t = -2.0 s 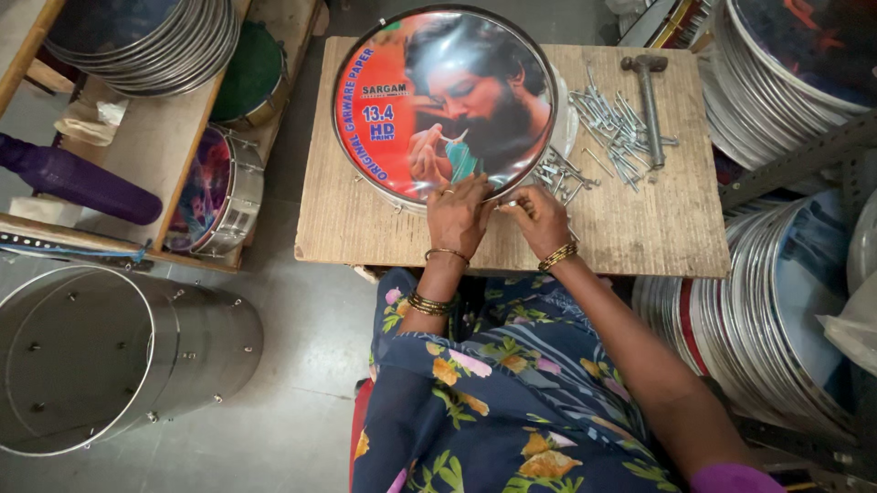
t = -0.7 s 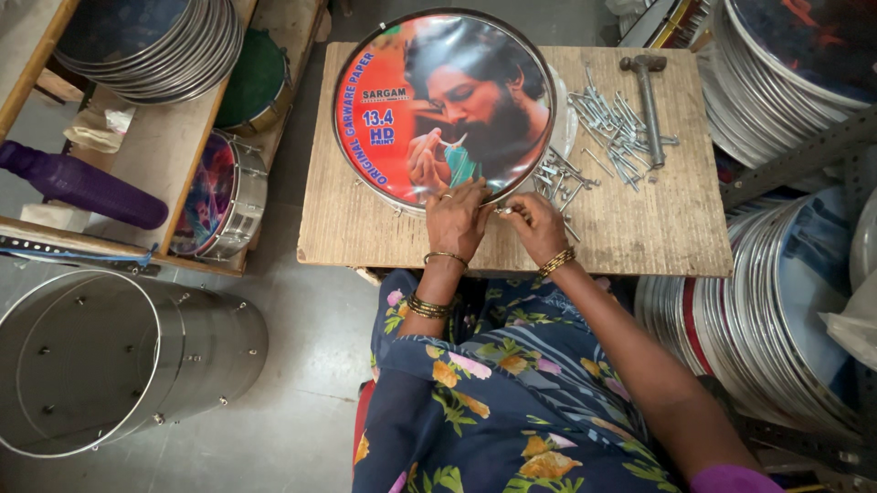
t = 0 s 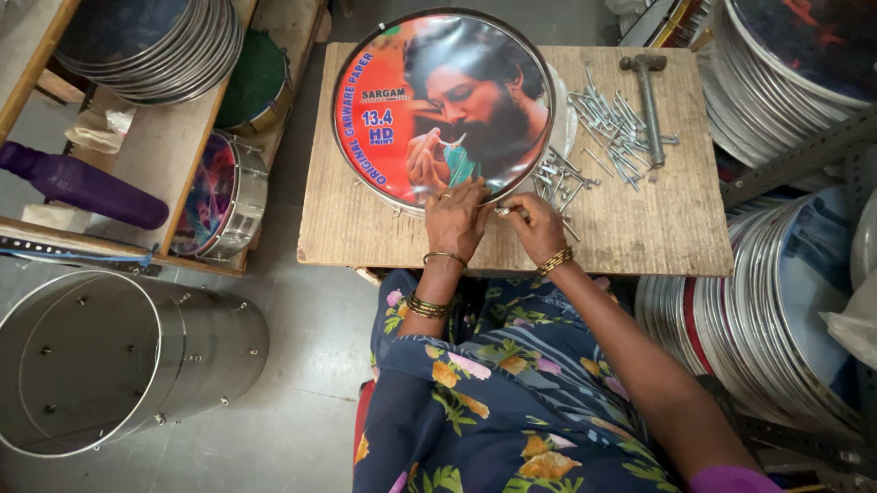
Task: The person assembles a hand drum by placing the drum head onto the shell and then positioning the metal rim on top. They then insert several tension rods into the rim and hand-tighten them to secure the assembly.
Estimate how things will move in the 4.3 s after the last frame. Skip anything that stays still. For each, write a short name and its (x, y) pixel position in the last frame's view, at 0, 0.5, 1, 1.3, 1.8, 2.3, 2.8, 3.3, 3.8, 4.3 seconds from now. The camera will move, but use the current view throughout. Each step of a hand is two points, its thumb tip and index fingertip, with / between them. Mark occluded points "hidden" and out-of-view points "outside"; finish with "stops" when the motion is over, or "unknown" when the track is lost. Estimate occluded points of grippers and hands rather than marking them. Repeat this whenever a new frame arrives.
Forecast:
right hand: (506, 211)/(509, 204) (503, 208)/(507, 201) (502, 201)/(511, 195) (502, 202)/(510, 195) (500, 200)/(512, 194) (509, 198)/(514, 193) (508, 202)/(515, 191) (502, 198)/(506, 184) stops

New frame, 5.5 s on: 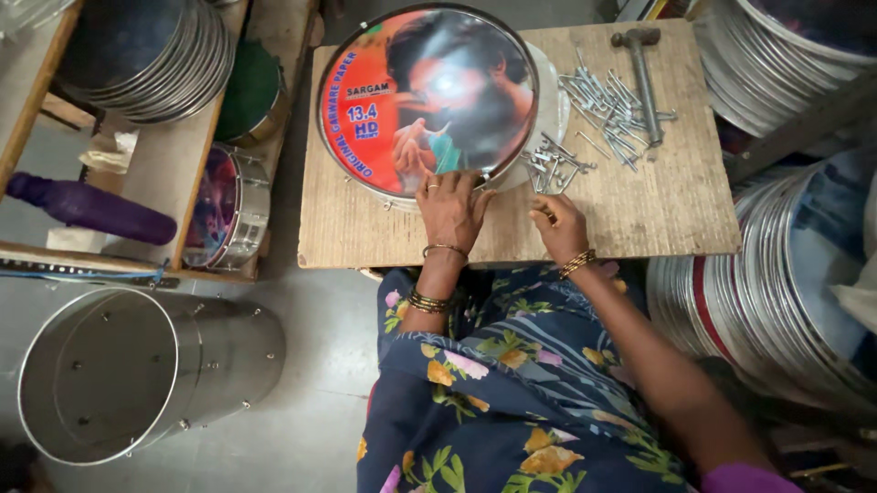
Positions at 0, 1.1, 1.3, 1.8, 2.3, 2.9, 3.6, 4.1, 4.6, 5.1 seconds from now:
hand drum with printed head and metal rim: (428, 103) (426, 101) (427, 101) (429, 106) (435, 105) (447, 103) (441, 104) (443, 96) (439, 102) (439, 102)
left hand: (490, 192)/(479, 175) (489, 189)/(480, 179) (487, 187)/(478, 179) (485, 192)/(480, 182) (486, 201)/(483, 191) (481, 210)/(483, 190) (465, 214)/(466, 197) (461, 191)/(447, 170) (400, 223)/(386, 212) (401, 241)/(395, 229)
right hand: (532, 212)/(535, 196) (505, 172)/(497, 161) (505, 172)/(502, 167) (506, 174)/(506, 171) (510, 183)/(507, 178) (509, 194)/(515, 187) (499, 193)/(499, 185) (507, 166)/(511, 146) (502, 251)/(515, 240) (495, 271)/(507, 256)

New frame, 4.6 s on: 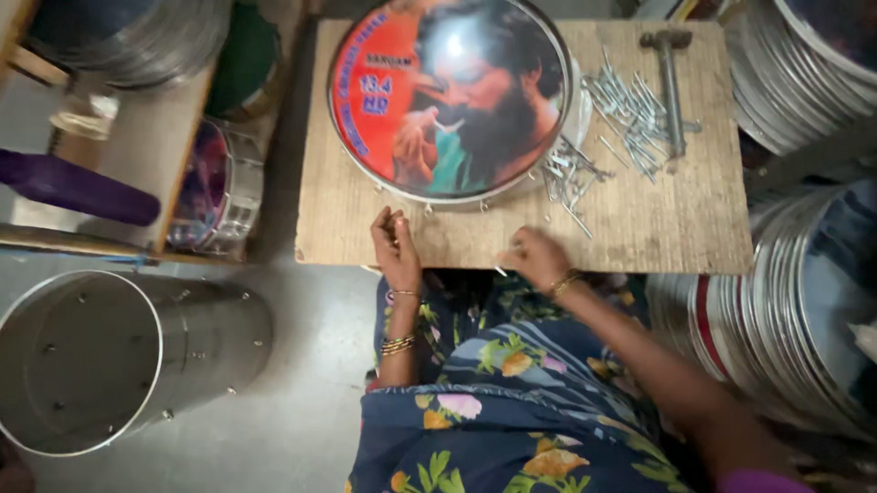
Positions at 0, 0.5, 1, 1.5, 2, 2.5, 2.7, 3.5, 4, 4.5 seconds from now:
hand drum with printed head and metal rim: (449, 99) (449, 99) (449, 99) (455, 93) (463, 136) (463, 185) (455, 179) (451, 166) (453, 169) (453, 177)
metal hook tension rod: (577, 222) (577, 222) (577, 222) (577, 222) (577, 222) (577, 222) (577, 222) (570, 217) (588, 244) (526, 278)
left hand: (401, 221)/(388, 208) (402, 239)/(396, 226) (323, 183)/(326, 176) (345, 125)/(365, 127) (364, 178)/(380, 169) (375, 252)/(392, 242) (370, 256)/(390, 244) (382, 250)/(407, 244) (377, 244)/(401, 239) (381, 247)/(400, 241)
right hand: (504, 256)/(519, 244) (496, 275)/(509, 260) (591, 141)/(586, 146) (579, 78)/(572, 87) (589, 113)/(565, 120) (588, 132)/(560, 146) (608, 140)/(591, 147) (574, 226)/(573, 223) (586, 253)/(587, 250) (529, 285)/(530, 276)

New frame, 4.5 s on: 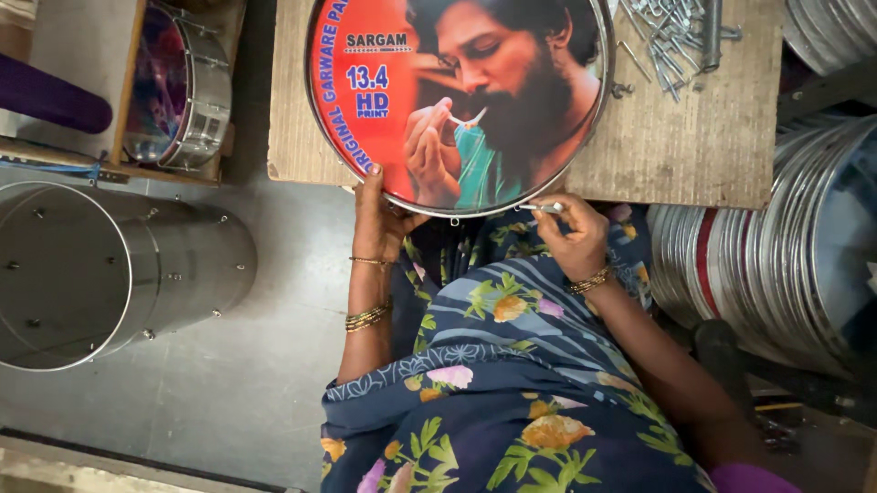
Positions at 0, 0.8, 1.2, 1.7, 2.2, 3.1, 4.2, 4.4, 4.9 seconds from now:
hand drum with printed head and metal rim: (456, 82) (456, 82) (457, 76) (463, 71) (461, 68) (460, 76) (454, 112) stops
left hand: (373, 168)/(393, 160) (381, 174)/(390, 163) (374, 173)/(388, 163) (505, 214)/(487, 185) (536, 199)/(532, 182) (534, 204)/(529, 188) stops
right hand: (537, 212)/(539, 201) (529, 204)/(539, 200) (530, 206)/(541, 198) (592, 175)/(599, 166) (581, 137)/(580, 129) (525, 216)/(519, 212) (531, 209)/(517, 211) (533, 211)/(527, 211) (526, 214)/(522, 218)

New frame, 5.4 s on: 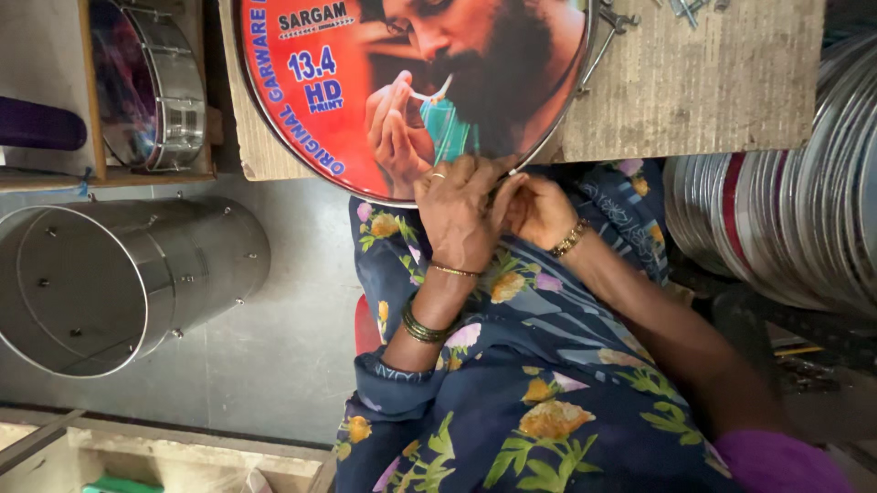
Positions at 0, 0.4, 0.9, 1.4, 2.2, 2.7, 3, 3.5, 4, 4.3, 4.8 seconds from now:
hand drum with printed head and metal rim: (414, 71) (416, 71) (416, 67) (417, 63) stops
left hand: (522, 177)/(513, 159) (522, 179)/(514, 162) (521, 177)/(508, 156) (521, 175)/(507, 163) (521, 180)/(507, 166) (521, 181)/(508, 169) (520, 181)/(508, 167) (519, 185)/(496, 147) stops

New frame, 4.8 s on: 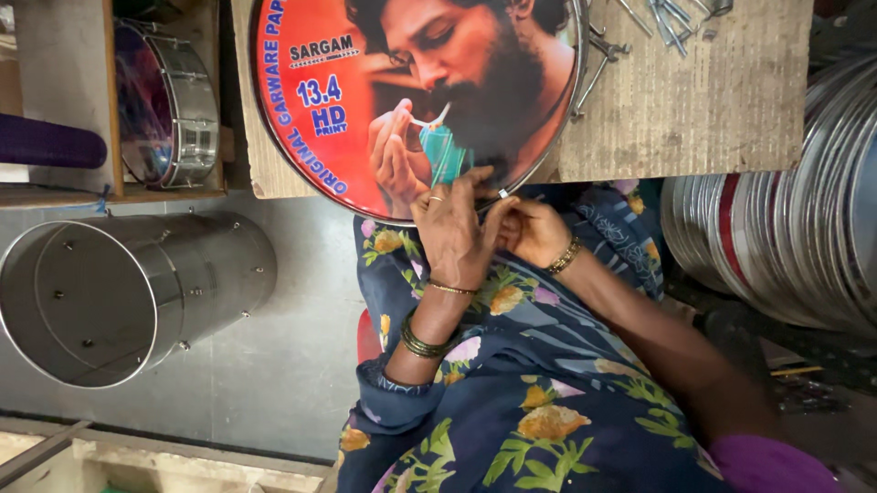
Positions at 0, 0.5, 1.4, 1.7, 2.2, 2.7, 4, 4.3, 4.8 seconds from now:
hand drum with printed head and metal rim: (418, 85) (414, 80) (424, 79) (427, 76) (425, 69) (423, 61) (439, 51) (442, 59) (444, 62)
metal hook tension rod: (503, 194) (505, 192) (510, 192) (509, 191) (509, 187) (509, 183) (518, 191) (518, 199) (523, 200)
left hand: (511, 200)/(485, 166) (344, 170)/(271, 169) (329, 162)/(302, 145) (329, 163)/(302, 147) (329, 161)/(302, 143) (329, 157)/(304, 139) (324, 156)/(309, 137) (312, 170)/(333, 143) (254, 152)/(265, 105)
right hand: (515, 196)/(507, 205) (514, 195)/(505, 209) (515, 190)/(513, 206) (514, 196)/(511, 205) (513, 190)/(510, 198) (515, 186)/(507, 200) outside outside outside

